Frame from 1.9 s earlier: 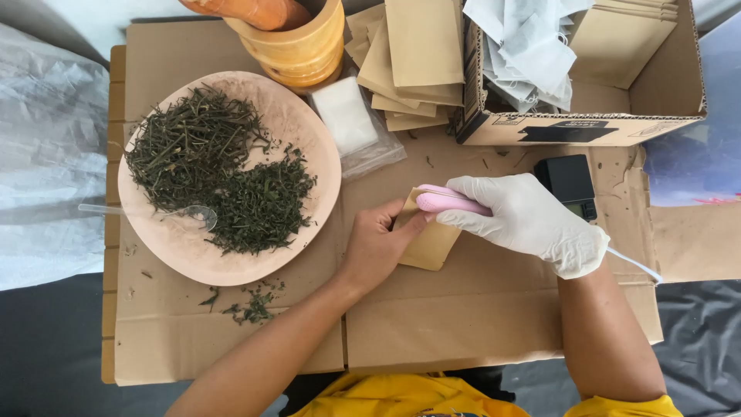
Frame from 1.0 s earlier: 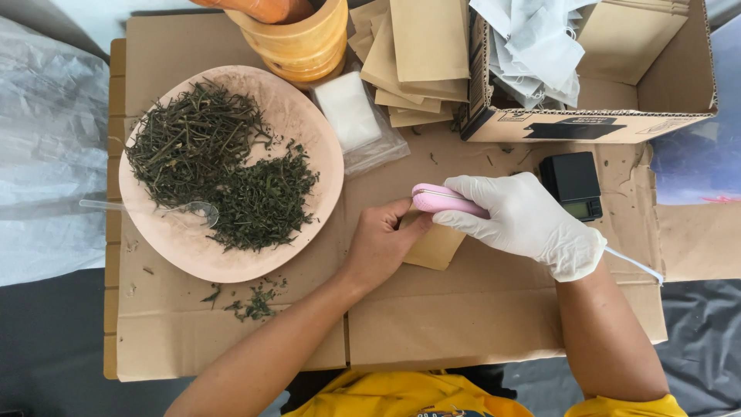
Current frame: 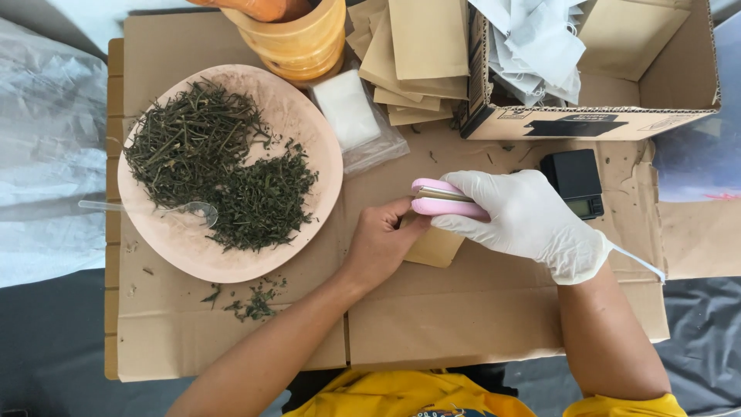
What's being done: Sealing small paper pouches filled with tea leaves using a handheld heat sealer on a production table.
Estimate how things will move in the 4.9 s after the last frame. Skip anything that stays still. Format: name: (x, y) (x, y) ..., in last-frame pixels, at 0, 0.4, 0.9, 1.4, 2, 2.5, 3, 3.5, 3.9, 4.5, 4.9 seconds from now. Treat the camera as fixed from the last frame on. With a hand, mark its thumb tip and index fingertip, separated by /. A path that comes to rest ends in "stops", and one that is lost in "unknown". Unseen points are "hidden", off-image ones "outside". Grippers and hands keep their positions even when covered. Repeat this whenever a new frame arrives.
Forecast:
pink handheld heat sealer: (464, 203) (468, 202) (494, 187) (496, 189) (493, 188) (497, 198) (499, 201) (489, 204) (486, 207) (480, 212) (480, 212)
brown paper pouch: (433, 237) (433, 236) (421, 206) (423, 204) (420, 205) (429, 219) (432, 221) (436, 231) (434, 235) (437, 246) (439, 246)
left hand: (429, 214)/(438, 213) (430, 213)/(437, 216) (416, 195)/(421, 188) (419, 198)/(423, 186) (418, 199)/(423, 187) (433, 209)/(422, 223) (435, 212)/(441, 217) (441, 221)/(444, 228) (441, 226)/(423, 245) (446, 233)/(406, 249) (447, 234)/(406, 250)
right hand: (436, 221)/(440, 186) (443, 223)/(445, 183) (468, 202)/(461, 163) (473, 210)/(468, 170) (470, 207)/(461, 171) (476, 211)/(464, 173) (479, 217)/(462, 196) (474, 215)/(448, 201) (470, 220)/(456, 204) (462, 229)/(440, 204) (465, 221)/(451, 215)

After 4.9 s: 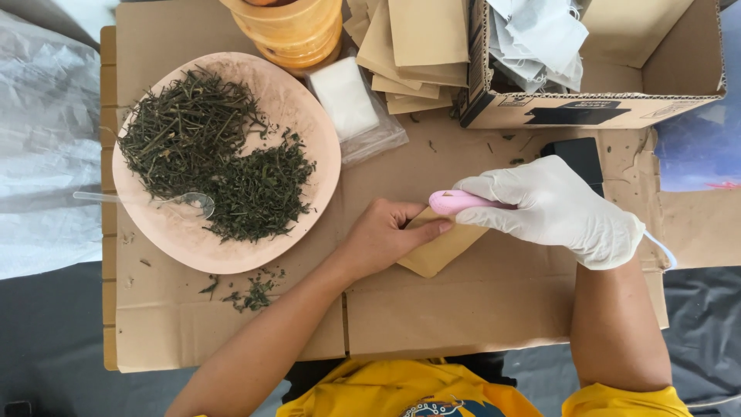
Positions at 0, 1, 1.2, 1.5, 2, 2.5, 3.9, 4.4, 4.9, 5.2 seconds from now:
pink handheld heat sealer: (480, 203) (443, 156) (483, 198) stops
brown paper pouch: (439, 237) (423, 198) (417, 192) (410, 181) (534, 141) (635, 23) (601, 24) (598, 29) (584, 42) (591, 42)
left hand: (448, 225)/(406, 241) (414, 192)/(421, 187) (410, 185)/(417, 175) (412, 165)/(413, 173) (548, 120)/(580, 77) outside outside (609, 5)/outside (599, 13)/outside outside
right hand: (466, 212)/(452, 207) (436, 170)/(448, 164) (460, 206)/(469, 132) (428, 217)/(425, 190) (598, 166)/(605, 146) outside (652, 37)/outside (641, 47)/(674, 13) (649, 44)/(679, 10) (657, 36)/(691, 4)

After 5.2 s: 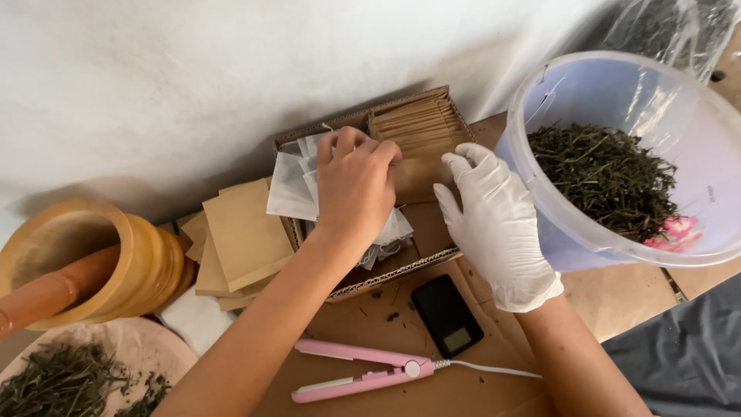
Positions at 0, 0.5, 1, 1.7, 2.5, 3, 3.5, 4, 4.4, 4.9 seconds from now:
left hand: (384, 169)/(391, 166) (384, 182)/(389, 170) (408, 219)/(414, 209) (406, 221)/(410, 211) (407, 216)/(413, 206) (382, 222)/(379, 206) outside/(307, 409) outside outside outside
right hand: (441, 189)/(451, 163) (431, 199)/(438, 182) (425, 208)/(434, 202) (426, 213)/(433, 203) (427, 211)/(440, 207) (419, 217)/(426, 200) outside outside outside outside

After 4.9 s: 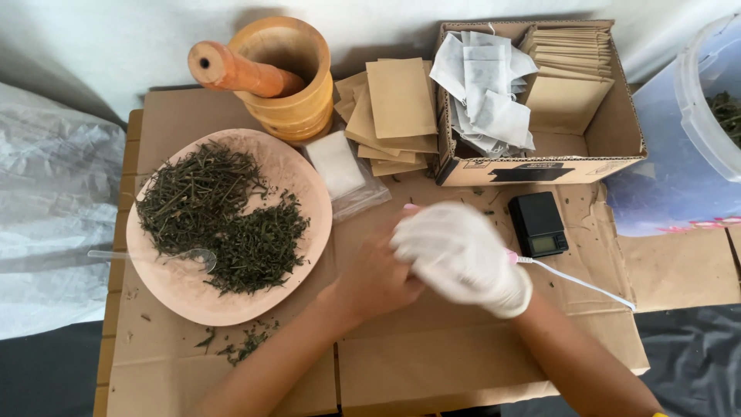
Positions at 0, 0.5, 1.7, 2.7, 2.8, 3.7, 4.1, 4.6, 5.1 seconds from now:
pink handheld heat sealer: (509, 256) (509, 256) (509, 256) (441, 242) (445, 237) (439, 246) (434, 247) (420, 239) (418, 252)
white filter tea bag: (502, 119) (505, 119) (442, 212) (370, 248) (363, 247) (400, 261) (400, 261) (393, 258) (388, 269)
left hand: (434, 260)/(440, 233) (475, 130)/(481, 121) (428, 233)/(435, 219) (381, 238)/(388, 222) (376, 236)/(384, 221) (400, 255)/(411, 247) (398, 255)/(410, 246) (400, 257)/(408, 247) (404, 273)/(412, 265)
right hand: (416, 276)/(395, 255) (528, 103)/(538, 131) (464, 173)/(463, 174) (434, 262)/(434, 216) (437, 260)/(437, 213) (423, 265)/(422, 233) (424, 266)/(423, 235) (409, 266)/(401, 237) (412, 275)/(405, 253)

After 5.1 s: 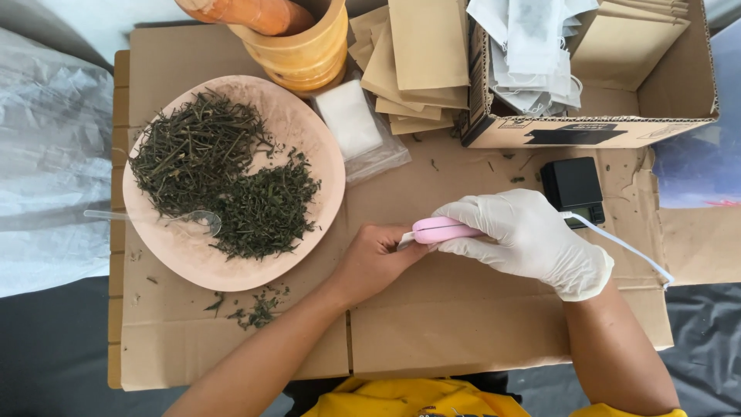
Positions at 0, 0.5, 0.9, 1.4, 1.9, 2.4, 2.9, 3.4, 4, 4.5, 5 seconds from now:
pink handheld heat sealer: (456, 229) (465, 219) (467, 217) (454, 224) (454, 229) (454, 225) (452, 220) (460, 220) (465, 218) (470, 212) (471, 213)
white filter tea bag: (408, 239) (419, 229) (423, 233) (425, 245) hidden hidden hidden (421, 234) stops
left hand: (424, 243)/(433, 234) (428, 233)/(434, 225) (420, 236)/(432, 229) (425, 234)/(434, 237) (431, 237)/(438, 232) (433, 236)/(438, 221) (419, 232)/(430, 227) (426, 226)/(440, 217) (419, 225)/(432, 215) (423, 218)/(433, 207) (423, 226)/(430, 211)
right hand: (437, 248)/(430, 224) (442, 239)/(439, 216) (443, 240)/(439, 202) (433, 248)/(427, 215) (440, 246)/(438, 219) (428, 248)/(427, 222) (430, 240)/(428, 208) (431, 241)/(431, 212) (441, 243)/(439, 198) (454, 232)/(456, 204) (453, 231)/(459, 208)

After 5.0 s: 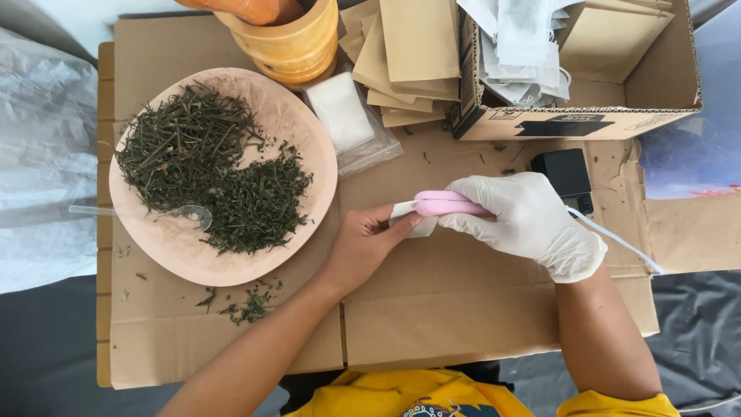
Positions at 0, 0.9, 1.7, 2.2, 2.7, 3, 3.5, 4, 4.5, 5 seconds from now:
pink handheld heat sealer: (464, 205) (464, 206) (468, 202) (466, 202) (464, 210) (463, 212) (453, 213) (452, 213) (446, 215) (446, 218)
white filter tea bag: (413, 220) (415, 219) (415, 212) (414, 219) (415, 225) (415, 226) (416, 235) (416, 235) (419, 240) (421, 243)
left hand: (417, 218)/(424, 203) (423, 219)/(429, 203) (412, 207)/(425, 199) (414, 213)/(421, 203) (415, 221)/(422, 211) (414, 223)/(423, 215) (409, 228)/(418, 219) (411, 226)/(420, 223) (415, 224)/(418, 238) (423, 222)/(426, 233)
right hand: (447, 222)/(453, 199) (446, 225)/(453, 200) (450, 220)/(455, 193) (449, 223)/(454, 195) (448, 231)/(451, 206) (446, 232)/(449, 206) (439, 234)/(442, 209) (438, 234)/(443, 208) (428, 240)/(434, 210) (431, 238)/(438, 213)

